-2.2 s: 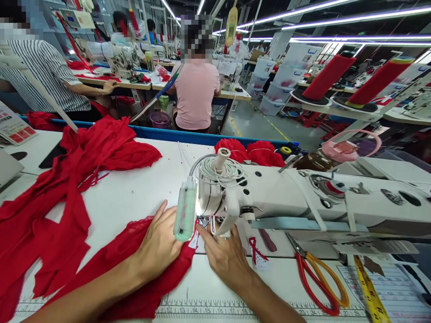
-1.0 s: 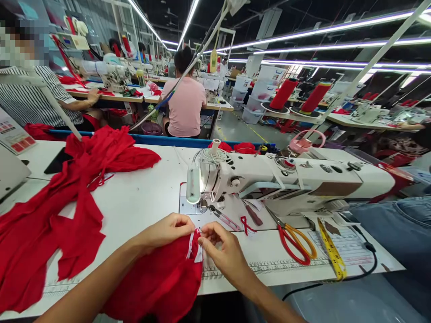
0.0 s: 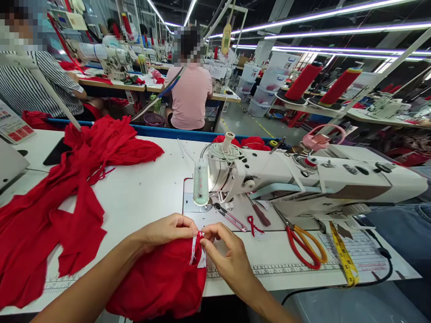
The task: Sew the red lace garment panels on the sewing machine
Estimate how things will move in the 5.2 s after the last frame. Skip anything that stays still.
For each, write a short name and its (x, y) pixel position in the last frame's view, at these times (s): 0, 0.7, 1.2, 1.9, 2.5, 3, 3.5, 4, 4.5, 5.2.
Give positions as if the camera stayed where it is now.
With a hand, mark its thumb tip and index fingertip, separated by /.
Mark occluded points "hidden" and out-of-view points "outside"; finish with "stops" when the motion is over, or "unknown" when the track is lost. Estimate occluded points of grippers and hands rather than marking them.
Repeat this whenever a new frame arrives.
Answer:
red lace garment: (164, 278) (165, 280) (166, 277) (161, 256) (169, 262) (167, 260) (166, 249) (164, 252) (166, 250) (162, 238)
left hand: (203, 233)/(198, 240) (203, 235)/(199, 241) (204, 238)/(199, 243) (192, 207)/(187, 207) (206, 214)/(200, 218) (199, 231)/(203, 221) (197, 226)/(206, 214) (199, 228)/(207, 214) (195, 223)/(203, 216) (196, 218)/(197, 220)
right hand: (204, 238)/(202, 237) (205, 237)/(204, 241) (205, 239)/(205, 244) (182, 218)/(192, 229) (203, 213)/(202, 218) (203, 214)/(207, 221) (205, 211)/(204, 218) (208, 210)/(209, 217) (215, 216)/(207, 218) (236, 213)/(225, 209)

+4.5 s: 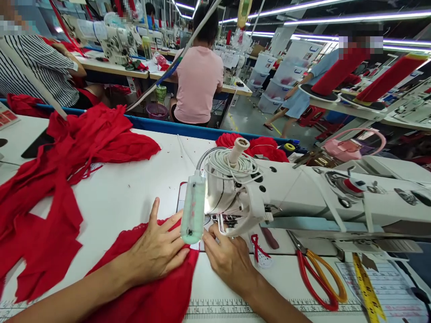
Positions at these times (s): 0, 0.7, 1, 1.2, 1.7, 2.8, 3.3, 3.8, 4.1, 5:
red lace garment: (147, 278) (143, 262) (141, 259) (144, 258) (140, 265) (143, 260) (144, 262) (141, 258) (140, 255) (134, 256)
left hand: (187, 243)/(197, 234) (188, 237)/(189, 238) (183, 234)/(187, 239) (184, 234)/(189, 238) (188, 237)/(190, 236) (189, 233)/(191, 232) (188, 230)/(187, 233) (186, 226)/(186, 233) (187, 224)/(183, 232) (195, 240)/(195, 235)
right hand: (211, 235)/(202, 234) (237, 234)/(224, 227) (251, 234)/(246, 233) (271, 231)/(267, 242) (267, 246)/(250, 230) (234, 240)/(213, 223) (233, 240)/(214, 223) (229, 238)/(215, 226) (215, 248)/(213, 240) (227, 234)/(213, 227)

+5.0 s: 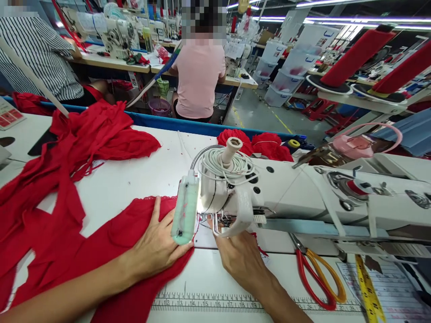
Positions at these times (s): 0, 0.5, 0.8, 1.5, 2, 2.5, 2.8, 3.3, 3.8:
red lace garment: (131, 251) (118, 253) (118, 252) (126, 247) (127, 248) (123, 248) stops
right hand: (223, 232)/(210, 224) (218, 233)/(209, 228) (218, 232)/(207, 228) (220, 237)/(206, 225) (215, 238)/(204, 229) (214, 238)/(207, 229) (210, 234)/(211, 236) (214, 225)/(211, 221) (223, 224)/(216, 225)

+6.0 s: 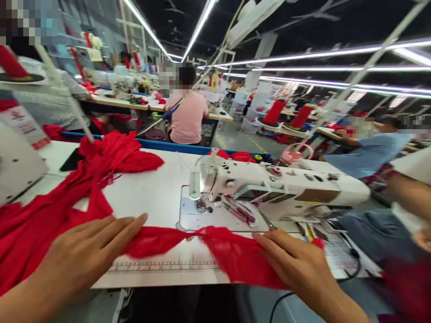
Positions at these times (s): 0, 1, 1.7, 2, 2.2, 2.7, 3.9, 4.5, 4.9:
red lace garment: (199, 247) (180, 232) (180, 234) (179, 228) (181, 233) (178, 227) (178, 229) stops
right hand: (262, 252)/(249, 250) (205, 233)/(197, 227) (197, 240)/(192, 239) (199, 240)/(188, 238) (203, 235)/(191, 232) (197, 233)/(194, 223) stops

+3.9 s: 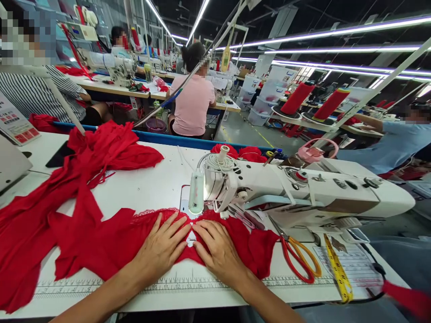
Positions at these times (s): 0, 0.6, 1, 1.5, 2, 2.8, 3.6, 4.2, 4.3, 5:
red lace garment: (175, 238) (174, 239) (176, 239) (176, 241) (182, 254) (167, 261) (127, 218) (134, 237) (134, 237) (131, 242)
small metal thread snips: (242, 216) (242, 216) (242, 216) (242, 216) (242, 216) (242, 216) (242, 216) (236, 212) (236, 211) (187, 253)
left hand: (183, 240)/(191, 226) (183, 241)/(191, 226) (184, 241)/(189, 221) (185, 228)/(186, 215) (183, 232)/(179, 237) (172, 241)/(168, 240) (147, 188)/(141, 186) (176, 234)/(172, 241) (174, 233)/(170, 241) (176, 241)/(172, 253)
right hand: (198, 241)/(192, 229) (199, 241)/(194, 227) (198, 242)/(193, 227) (206, 233)/(197, 221) (208, 231)/(206, 235) (182, 234)/(170, 227) (228, 225)/(220, 219) (236, 218)/(235, 216) (238, 218)/(235, 215) (189, 255)/(192, 256)

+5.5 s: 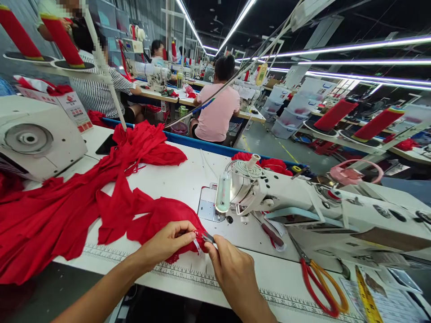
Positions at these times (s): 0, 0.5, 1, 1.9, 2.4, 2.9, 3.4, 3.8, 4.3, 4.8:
left hand: (202, 231)/(194, 242) (203, 232)/(196, 243) (202, 233)/(197, 242) (201, 240)/(198, 243) (201, 242)/(197, 245) (203, 242)/(200, 246) (203, 244)/(200, 246) (204, 246)/(199, 248) stops
right hand: (210, 244)/(211, 246) (208, 246)/(209, 251) (210, 246)/(210, 252) (208, 247)/(211, 253) (208, 249)/(213, 255) (209, 249)/(214, 257) (210, 248)/(215, 261) (210, 250)/(216, 262) stops

